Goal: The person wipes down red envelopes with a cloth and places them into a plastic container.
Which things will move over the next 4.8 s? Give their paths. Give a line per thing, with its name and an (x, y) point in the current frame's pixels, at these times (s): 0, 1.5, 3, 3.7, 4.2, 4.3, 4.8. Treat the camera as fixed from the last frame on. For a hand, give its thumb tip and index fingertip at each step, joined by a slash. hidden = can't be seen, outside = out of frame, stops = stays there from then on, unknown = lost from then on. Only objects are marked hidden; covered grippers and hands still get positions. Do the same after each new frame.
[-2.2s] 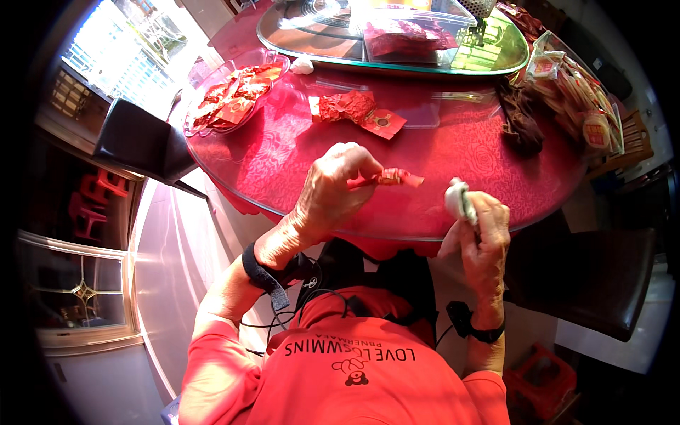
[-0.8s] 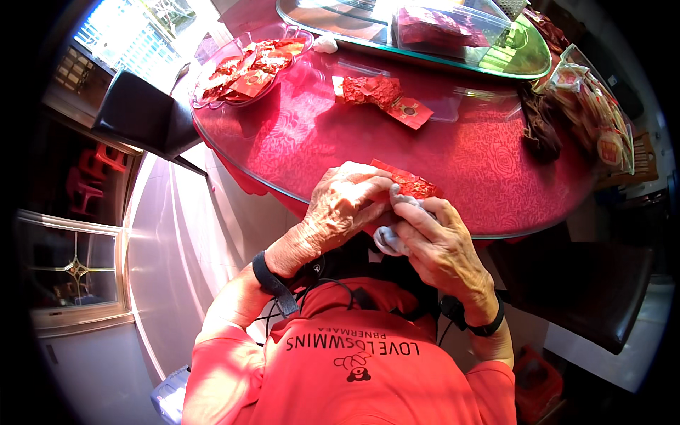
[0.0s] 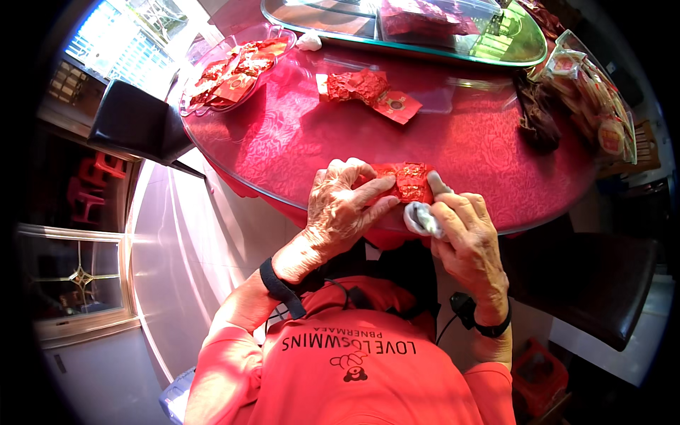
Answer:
white-grey cloth: (425, 212) (401, 193) (372, 172) (404, 170) (433, 184) (395, 184) (434, 192)
red foil envelope: (402, 183) (387, 178) (410, 168) (377, 169) (397, 179) (387, 164) (316, 107)
left hand: (386, 203)/(389, 182) (388, 193)/(370, 184) (357, 173)/(379, 172) (391, 171)/(399, 165) (387, 161)/(399, 163) (390, 163)/(398, 164) (291, 105)/(300, 92)
right hand: (438, 231)/(433, 206) (413, 209)/(412, 183) (379, 206)/(376, 169) (411, 190)/(413, 162) (442, 209)/(447, 182) (413, 202)/(404, 176) (447, 208)/(447, 184)

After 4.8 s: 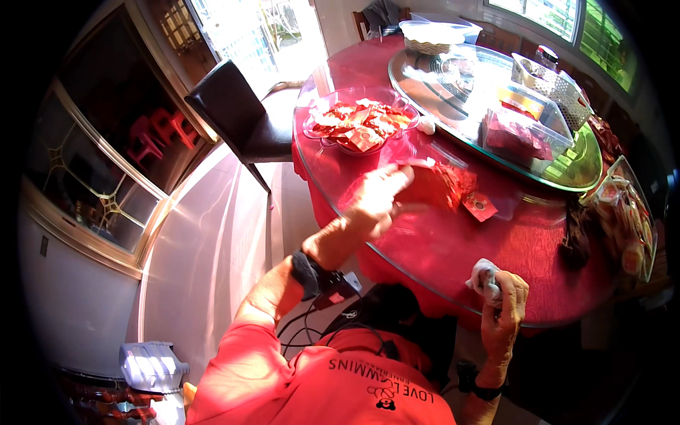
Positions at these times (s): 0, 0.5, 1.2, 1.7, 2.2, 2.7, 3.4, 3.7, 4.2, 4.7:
white-grey cloth: (484, 279) (482, 281) (477, 280) (473, 281) (504, 283) (449, 248) (489, 261) (493, 248) (469, 286) (486, 261)
red foil envelope: (423, 185) (354, 115) hidden hidden hidden hidden hidden hidden hidden hidden
red foil envelope with gold emblem: (473, 199) (473, 199) (473, 199) (474, 198) (465, 254) (463, 262) (459, 274) (464, 268) stops
left hand: (407, 175)/(414, 168) (359, 121)/(359, 107) (430, 181)/(448, 155) (463, 241)/(482, 225) (423, 296)/(449, 269) (435, 285)/(447, 272) (453, 269)/(444, 262) (451, 255)/(450, 253) stops
right hand: (489, 295)/(496, 276) (484, 297)/(491, 279) (483, 296)/(490, 278) (479, 298)/(488, 277) (498, 295)/(515, 283) (452, 264)/(457, 245) (481, 275)/(497, 262) (492, 265)/(506, 244) (464, 301)/(461, 291) (465, 275)/(490, 254)

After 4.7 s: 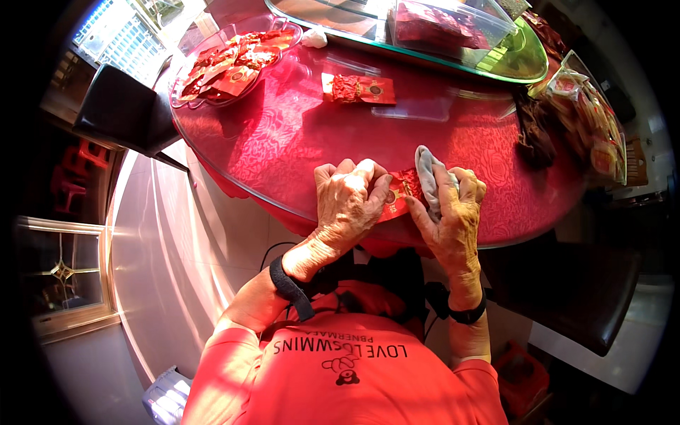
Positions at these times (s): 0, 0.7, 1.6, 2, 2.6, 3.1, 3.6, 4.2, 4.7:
white-grey cloth: (430, 178) (399, 182) (399, 226) (433, 181) (419, 164) (393, 175) (405, 196) (409, 171) (426, 207)
red foil envelope with gold emblem: (402, 192) (415, 177) (401, 184) (403, 172) (384, 185) (376, 171) (377, 171) (377, 172) (386, 187)
left hand: (390, 179)/(382, 182) (383, 171)/(381, 177) (375, 167)/(380, 165) (403, 184)/(396, 140) (403, 189)/(392, 158) (383, 148)/(370, 135) (376, 154)/(363, 137) (376, 152)/(364, 141) (382, 175)/(379, 150)
right hand: (409, 200)/(433, 169) (391, 196)/(395, 177) (403, 247)/(394, 233) (429, 199)/(432, 177) (418, 180)/(416, 159) (395, 192)/(391, 169) (410, 215)/(402, 201) (408, 189)/(410, 173) (429, 222)/(422, 205)

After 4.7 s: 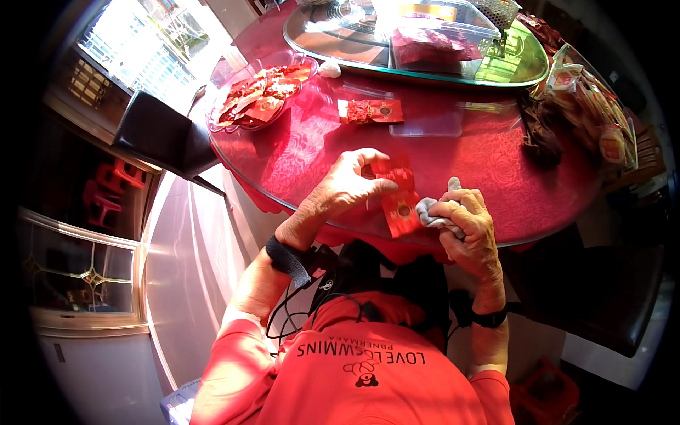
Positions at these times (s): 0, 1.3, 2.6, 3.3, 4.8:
white-grey cloth: (437, 212) (440, 197) (453, 201) (430, 192) (414, 199)
red foil envelope with gold emblem: (398, 195) (402, 199) (404, 194) (406, 209) (392, 196)
left hand: (395, 186)/(393, 165) (391, 223)/(388, 192) (403, 226)/(392, 186) (401, 229)/(397, 203) (407, 218)/(400, 165)
right hand: (442, 227)/(432, 211) (443, 216)/(438, 190) (452, 217)/(450, 194) (427, 209)/(423, 186) (409, 213)/(403, 197)

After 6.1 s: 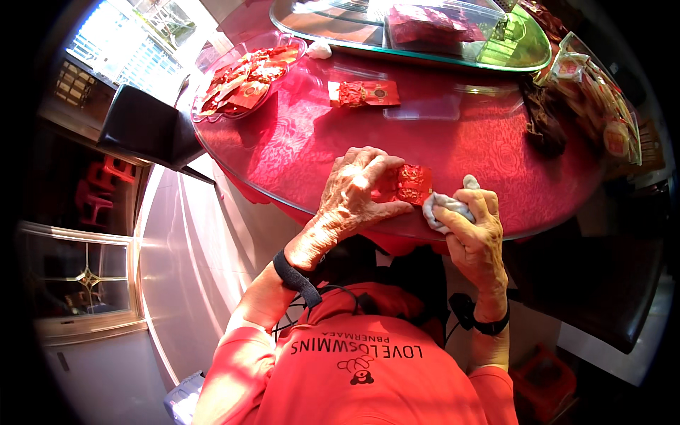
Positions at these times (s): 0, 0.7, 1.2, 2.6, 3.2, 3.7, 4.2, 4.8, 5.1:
white-grey cloth: (446, 210) (396, 184) (452, 212) (449, 190) (449, 173) (436, 187) (388, 183) (385, 163) (387, 212)
red foil envelope with gold emblem: (403, 184) (374, 183) (409, 204) (409, 192) (406, 184) (399, 176) (403, 160) (397, 142) (376, 165)
left hand: (399, 205)/(398, 157) (386, 216)/(382, 205) (393, 240)/(398, 205) (407, 198)/(411, 191) (397, 182)/(393, 177) (395, 169)/(389, 170) (376, 152)/(377, 164) (369, 149)/(385, 144) (381, 148)/(386, 145)
right hand: (448, 223)/(438, 205) (397, 201)/(394, 179) (447, 237)/(436, 211) (448, 204)/(444, 183) (447, 189)/(446, 161) (435, 203)/(430, 177) (386, 204)/(377, 177) (388, 185)/(379, 155) (391, 231)/(371, 214)

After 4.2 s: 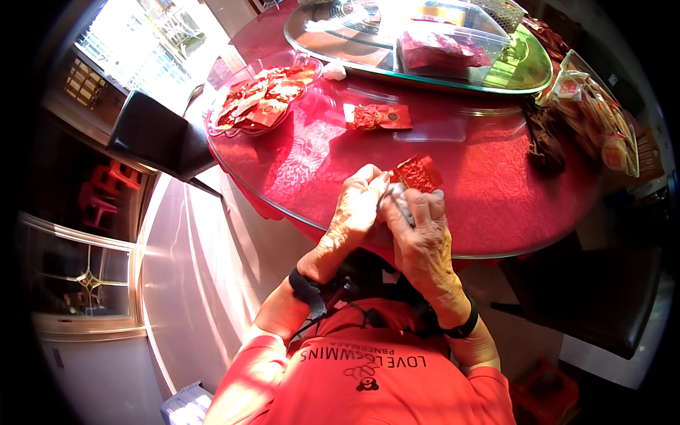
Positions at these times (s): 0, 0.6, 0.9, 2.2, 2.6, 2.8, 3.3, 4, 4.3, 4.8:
white-grey cloth: (398, 203) (396, 183) (398, 230) (398, 211) (421, 175) (401, 175) (388, 253) (436, 242) (427, 181) (412, 222)
red foil envelope with gold emblem: (412, 181) (407, 164) (388, 186) (374, 179) (387, 191) (383, 203) (393, 200) (406, 199) (404, 205) (410, 195)
left hand: (387, 173)/(388, 185) (381, 170)/(396, 165) (393, 170)/(397, 166) (359, 161)/(383, 159) (356, 157)/(397, 148) (370, 161)/(406, 151) (374, 173)/(419, 163) (396, 172)/(400, 166) (394, 172)/(409, 165) (387, 172)/(410, 167)
right hand: (396, 223)/(388, 197) (398, 205)/(391, 176) (401, 248)/(383, 232) (384, 240)/(372, 220) (417, 209)/(410, 170) (400, 206)/(391, 168) (404, 271)/(384, 245) (432, 261)/(417, 242) (425, 212)/(419, 179) (419, 243)/(404, 222)

